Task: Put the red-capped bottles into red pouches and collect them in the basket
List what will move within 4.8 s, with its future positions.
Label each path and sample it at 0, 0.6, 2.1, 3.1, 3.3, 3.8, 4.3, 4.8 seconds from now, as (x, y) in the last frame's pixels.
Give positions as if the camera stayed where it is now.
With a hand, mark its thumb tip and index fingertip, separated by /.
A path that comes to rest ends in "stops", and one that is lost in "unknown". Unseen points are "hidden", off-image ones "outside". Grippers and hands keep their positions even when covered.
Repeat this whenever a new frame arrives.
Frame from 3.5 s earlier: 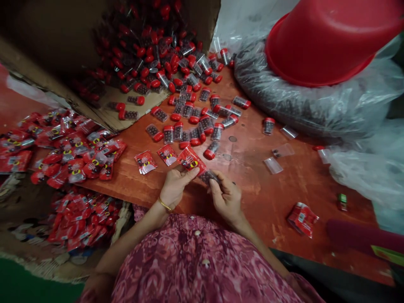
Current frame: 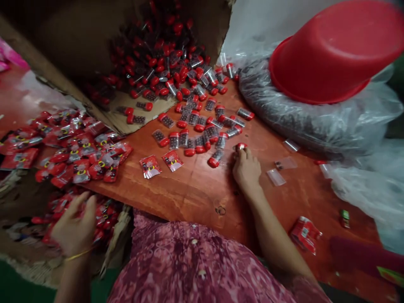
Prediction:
red-capped clear bottle: (241, 150) (225, 162) (227, 162) (223, 189) (223, 189) (219, 187) (221, 179) (217, 178)
left hand: (106, 193)/(106, 187) (174, 164)/(178, 163) (198, 162)/(192, 166) (202, 165)/(197, 172) (203, 166)/(199, 172) (211, 173)/(206, 173) (211, 176)/(209, 177) (217, 176)/(213, 176)
right hand: (237, 156)/(237, 148) (212, 176)/(209, 170) (225, 166)/(232, 165) (224, 190)/(224, 187) (224, 191)/(224, 188) (220, 189)/(218, 186) (222, 183)/(220, 179) (219, 182)/(214, 179)

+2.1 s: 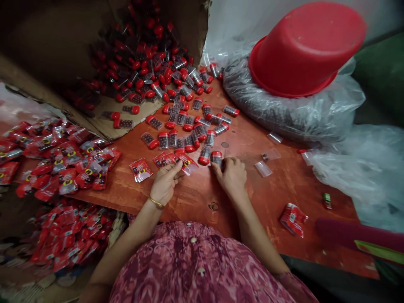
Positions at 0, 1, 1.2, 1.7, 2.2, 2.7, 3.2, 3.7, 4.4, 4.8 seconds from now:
red-capped clear bottle: (217, 159) (212, 185) (211, 186) (208, 184) (209, 175) (205, 176) (205, 177) (204, 177) hidden hidden
red printed pouch: (187, 163) (191, 166) (192, 167) (192, 165) (193, 159) (189, 163) (190, 162) (192, 164) (186, 169) (54, 213)
left hand: (186, 162)/(181, 166) (189, 164)/(186, 171) (190, 164)/(188, 171) (199, 171)/(195, 171) (199, 174)/(198, 175) (205, 173)/(202, 174) (202, 171)/(201, 174) (206, 173)/(205, 178) (199, 174)/(198, 183) (85, 206)/(84, 209)
right hand: (214, 163)/(222, 162) (213, 187)/(213, 184) (213, 187)/(213, 184) (209, 185)/(208, 183) (211, 179)/(210, 176) (208, 179)/(204, 177) (203, 181)/(202, 177) (201, 181)/(200, 178) (193, 183)/(195, 186) (200, 168)/(199, 159)

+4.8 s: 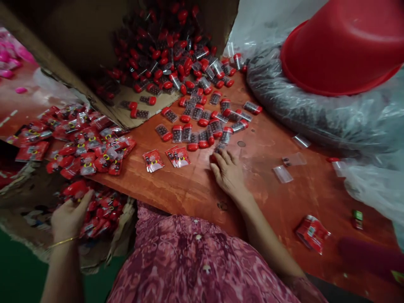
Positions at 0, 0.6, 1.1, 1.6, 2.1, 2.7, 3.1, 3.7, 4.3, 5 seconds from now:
red-capped clear bottle: (218, 150) (225, 162) (227, 163) (227, 163) (227, 163) (227, 164) (226, 169) (221, 188) (216, 181) (212, 174)
red printed pouch: hidden hidden hidden (202, 154) (206, 158) (199, 163) (198, 163) (205, 166) (201, 163) (201, 160)
left hand: (102, 188)/(101, 190) (182, 159)/(185, 155) (189, 161)/(191, 155) (187, 155)/(182, 166) (187, 151)/(183, 147) (199, 161)/(195, 165) (197, 159)/(192, 164) (204, 162)/(201, 169) (211, 171)/(206, 169) (213, 170)/(210, 174)
right hand: (213, 164)/(212, 156) (217, 175)/(217, 170) (196, 162)/(195, 161) (207, 156)/(204, 166) (210, 159)/(207, 167) (230, 161)/(218, 157) (230, 172)/(224, 163) (222, 192)/(220, 194) (217, 184)/(212, 186) (209, 177)/(206, 179)

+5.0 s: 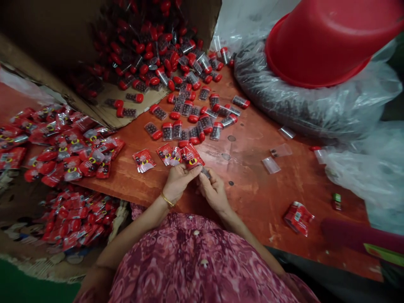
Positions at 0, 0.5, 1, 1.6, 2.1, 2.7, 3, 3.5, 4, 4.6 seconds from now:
red printed pouch: (192, 157) (187, 161) (55, 214) hidden hidden hidden hidden hidden hidden hidden
red-capped clear bottle: (216, 131) (216, 131) (215, 138) (207, 159) (207, 158) (207, 158) (207, 157) (222, 154) stops
red printed pouch: hidden hidden hidden hidden (189, 151) (187, 159) (185, 161) (186, 160) (192, 162) (189, 160)
left hand: (204, 166)/(201, 170) (199, 170)/(199, 174) (77, 207)/(70, 203) (176, 154)/(175, 154) (183, 150)/(186, 161) (190, 157)/(189, 164) (187, 159)/(184, 163) (185, 157)/(183, 161) (194, 161)/(193, 166) (187, 156)/(185, 160)
right hand: (200, 174)/(198, 175) (191, 177)/(199, 177) (213, 148)/(211, 138) (203, 171)/(200, 166) (184, 160)/(186, 165) (192, 161)/(195, 172) (199, 160)/(199, 166) (224, 159)/(224, 147) (198, 161)/(198, 173) (223, 161)/(225, 148)

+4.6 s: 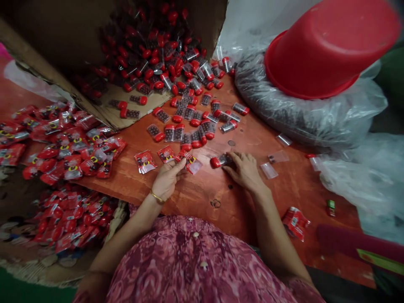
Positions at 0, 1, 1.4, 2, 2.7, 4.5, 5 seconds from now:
red-capped clear bottle: (221, 161) (208, 179) (206, 174) (201, 177) (192, 185) hidden hidden
red printed pouch: (191, 162) (192, 165) (187, 162) (184, 161) (180, 170) hidden hidden
bunch of red-capped bottles: (190, 120) (190, 120) (190, 120) (190, 120) (190, 120) (187, 124) (195, 133)
left hand: (189, 158)/(187, 162) (190, 162)/(189, 165) (200, 165)/(195, 167) (200, 163)/(197, 161) (194, 175)/(197, 174) unknown
right hand: (223, 165)/(225, 153) (208, 187)/(208, 175) (204, 182)/(207, 169) (197, 183)/(199, 171) (190, 192)/(195, 173) (161, 96)/(172, 86) (170, 125)/(174, 113)

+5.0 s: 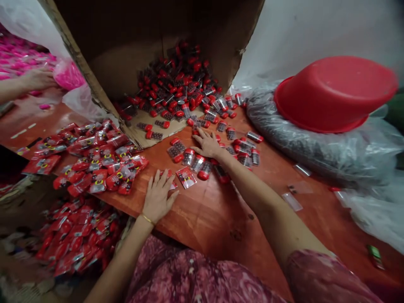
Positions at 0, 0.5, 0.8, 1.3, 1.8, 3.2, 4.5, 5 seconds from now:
red printed pouch: hidden hidden hidden hidden hidden (206, 192) (211, 193) (214, 201)
red-capped clear bottle: hidden hidden hidden (247, 197) (247, 197) (247, 197) (246, 214) (231, 215)
bunch of red-capped bottles: (211, 156) (231, 155) (232, 158) (232, 162) stops
left hand: (177, 192)/(174, 177) (179, 194)/(173, 179) (184, 186)/(180, 174) (188, 178)/(189, 176) (190, 177)/(190, 174) (210, 195)/(205, 195) (213, 187)/(207, 191) (214, 192)/(209, 197)
right hand: (191, 147)/(193, 136) (179, 159)/(174, 150) (198, 168)/(194, 156) (213, 194)/(207, 191) (207, 186)/(204, 181) (211, 196)/(207, 206) (244, 221)/(244, 209) (229, 224)/(230, 208)

